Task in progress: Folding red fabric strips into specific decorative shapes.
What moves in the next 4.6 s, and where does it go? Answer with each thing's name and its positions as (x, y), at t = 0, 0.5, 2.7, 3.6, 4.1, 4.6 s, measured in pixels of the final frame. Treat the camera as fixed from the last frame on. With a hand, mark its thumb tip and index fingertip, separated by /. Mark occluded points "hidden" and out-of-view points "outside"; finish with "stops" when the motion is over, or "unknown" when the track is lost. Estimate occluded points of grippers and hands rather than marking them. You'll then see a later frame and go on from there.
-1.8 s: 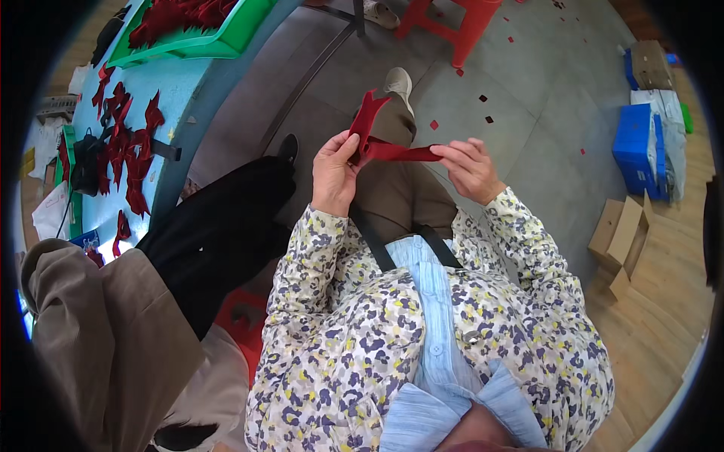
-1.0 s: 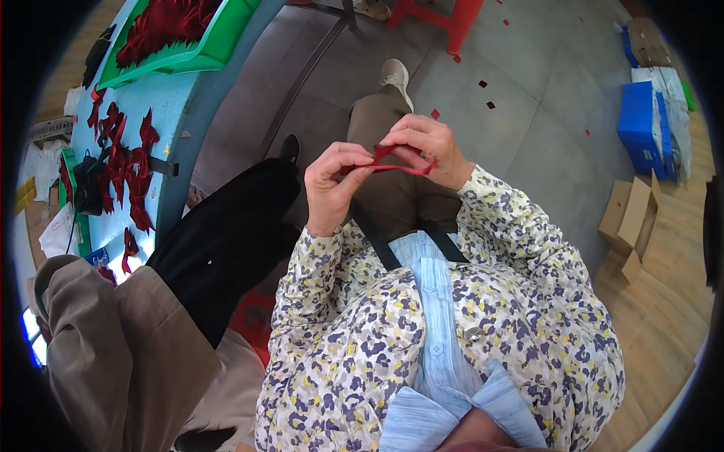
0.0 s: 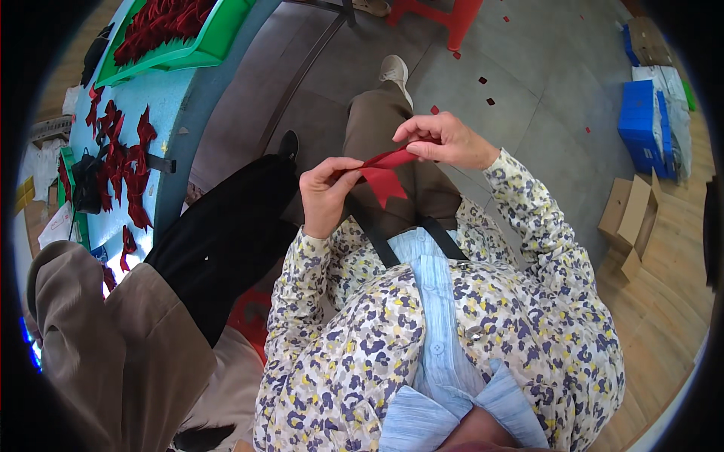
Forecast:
red fabric ribbon strip: (384, 166) (353, 166) (372, 171) (379, 170) stops
left hand: (358, 172)/(359, 163) (334, 171)/(335, 162) (364, 165)/(367, 161) (372, 164)/(375, 160) (373, 164)/(375, 158) unknown
right hand: (412, 149)/(401, 141) (396, 225)/(394, 229) (388, 170)/(391, 165) (391, 162)/(399, 160) (390, 160)/(398, 155) (393, 158)/(393, 146)

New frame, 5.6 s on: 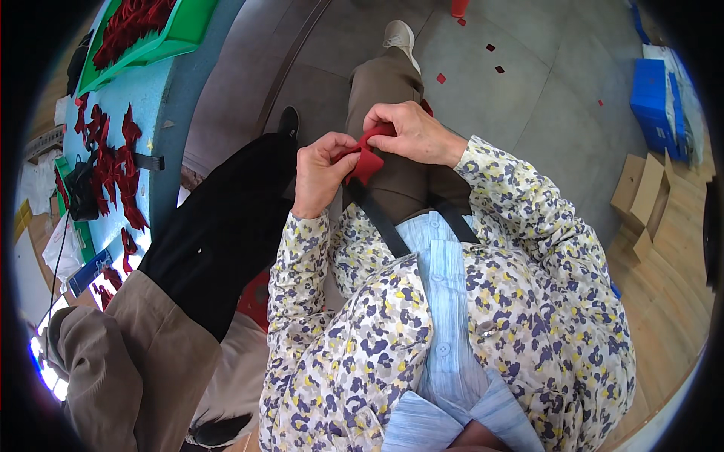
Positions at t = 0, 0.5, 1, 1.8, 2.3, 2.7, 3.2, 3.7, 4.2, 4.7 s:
red fabric ribbon strip: (366, 156) (368, 157) (369, 155) (373, 157) (377, 156) (380, 157) (391, 135) (419, 127) (428, 117) (396, 122)
left hand: (357, 156)/(356, 144) (359, 156)/(357, 142) (359, 155)/(361, 139) (362, 153)/(365, 142) (367, 150)/(371, 139) (368, 152)/(372, 136) (372, 150)/(376, 140) (389, 146)/(392, 136) (388, 145)/(390, 132) (373, 144)/(374, 131)
right hand: (374, 142)/(373, 131) (372, 142)/(372, 132) (371, 141)/(371, 132) (370, 141)/(373, 135) (374, 140)/(377, 134) (376, 141)/(381, 135) (403, 111)/(402, 106) (458, 117)/(455, 105) (483, 59)/(487, 50) (426, 126)/(428, 114)

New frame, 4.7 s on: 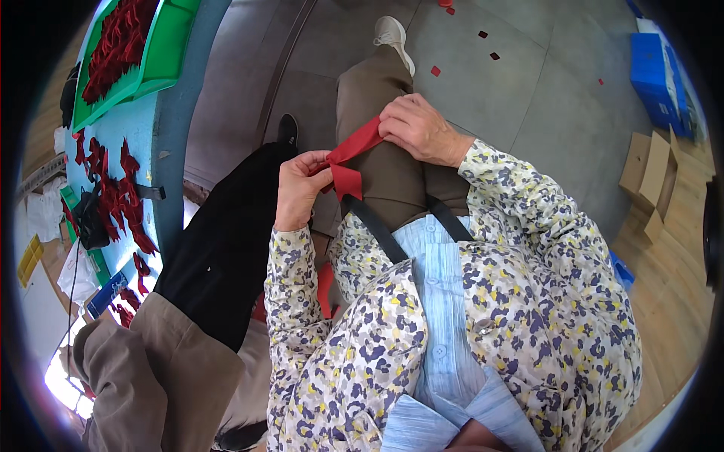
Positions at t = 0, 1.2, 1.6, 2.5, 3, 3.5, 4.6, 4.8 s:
red fabric ribbon strip: (356, 144) (375, 134) (369, 139) (345, 145) (335, 167) (333, 173) stops
left hand: (337, 168)/(338, 155) (347, 167)/(349, 156) (342, 171)/(345, 160) (321, 169)/(323, 157) (326, 168)/(327, 162) (322, 172)/(325, 165) (323, 165)/(328, 160) (322, 163)/(327, 159)
right hand: (386, 144)/(385, 132) (406, 117)/(410, 106) (409, 123)/(414, 113) (391, 109)/(395, 104) (333, 151)/(329, 143) (334, 158)/(327, 155) (349, 159)/(331, 158) (350, 154)/(335, 152)

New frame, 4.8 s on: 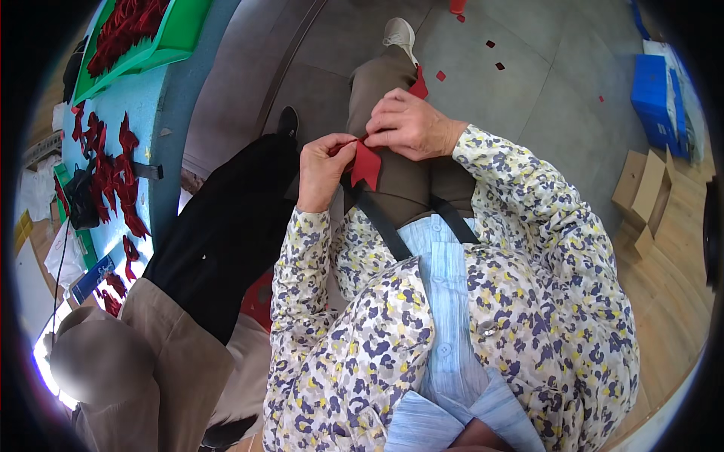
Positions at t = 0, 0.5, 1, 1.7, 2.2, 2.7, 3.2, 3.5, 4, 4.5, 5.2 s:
red fabric ribbon strip: (365, 157) (378, 149) (384, 148) (394, 145) (393, 138) (404, 129) (430, 120) (431, 118) (417, 113) (409, 121) (403, 127)
left hand: (354, 145)/(359, 142) (363, 143)/(366, 140) (366, 139)/(370, 136) (374, 140)/(372, 134) (378, 133)/(381, 129) (391, 136)/(392, 137) (414, 142)/(412, 143) (413, 146)/(412, 148) (396, 149)/(397, 151) (388, 155)/(390, 156) (382, 157)/(382, 159)
right hand: (385, 139)/(371, 135) (381, 133)/(377, 127) (379, 135)/(381, 130) (379, 135)/(382, 127) (379, 131)/(381, 122) (409, 127)/(408, 115) (443, 102)/(447, 90) (451, 80)/(446, 74) (429, 62)/(421, 59) (418, 89)/(416, 84) (416, 102)/(418, 94)

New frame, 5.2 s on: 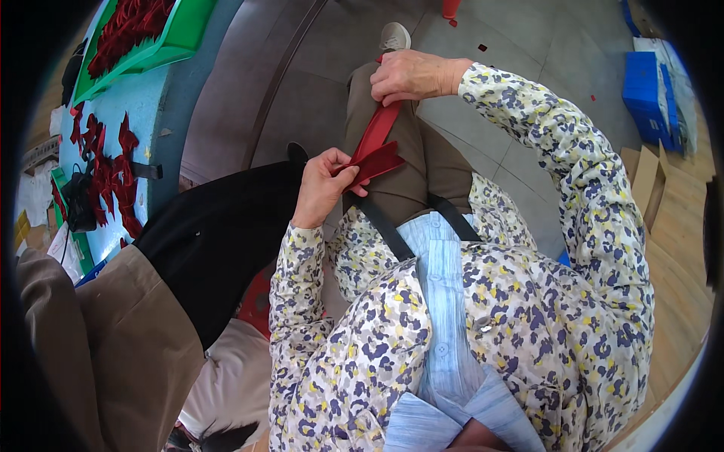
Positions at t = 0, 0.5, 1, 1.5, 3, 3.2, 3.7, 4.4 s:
red fabric ribbon strip: (376, 133) (361, 138) (364, 140) (355, 141) (369, 121) (374, 119) (368, 117) (304, 138)
left hand: (356, 166)/(356, 167) (342, 170)/(341, 171) (345, 171)/(344, 171) (342, 170)/(340, 172) (378, 144)/(375, 141) (379, 146)/(374, 143) (373, 141)/(368, 143) (311, 137)/(312, 143)
right hand: (387, 105)/(389, 97) (373, 108)/(374, 100) (381, 112)/(379, 105) (367, 105)/(363, 96) (353, 77)/(348, 70) (366, 75)/(364, 67) (357, 72)/(352, 66) (320, 142)/(305, 140)

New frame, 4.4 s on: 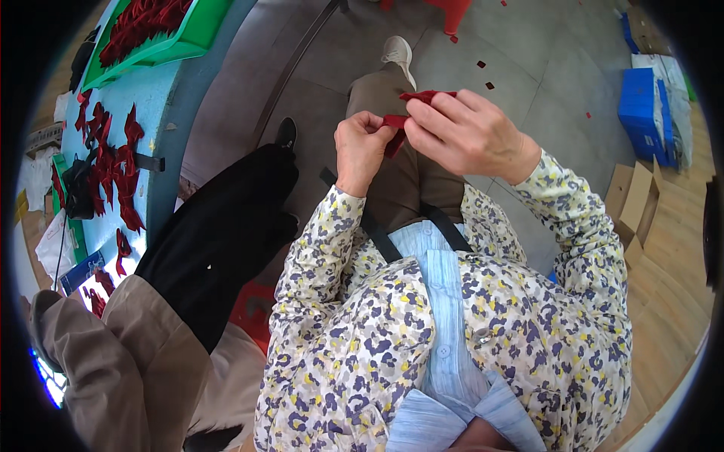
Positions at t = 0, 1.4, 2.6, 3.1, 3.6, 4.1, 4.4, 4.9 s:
red fabric ribbon strip: (396, 122) (466, 52) hidden (602, 26) (383, 163) (383, 162) (384, 164) (389, 168)
left hand: (389, 124)/(388, 130) (438, 37)/(435, 38) unknown
right hand: (430, 130)/(422, 124) (527, 125)/(541, 120) unknown

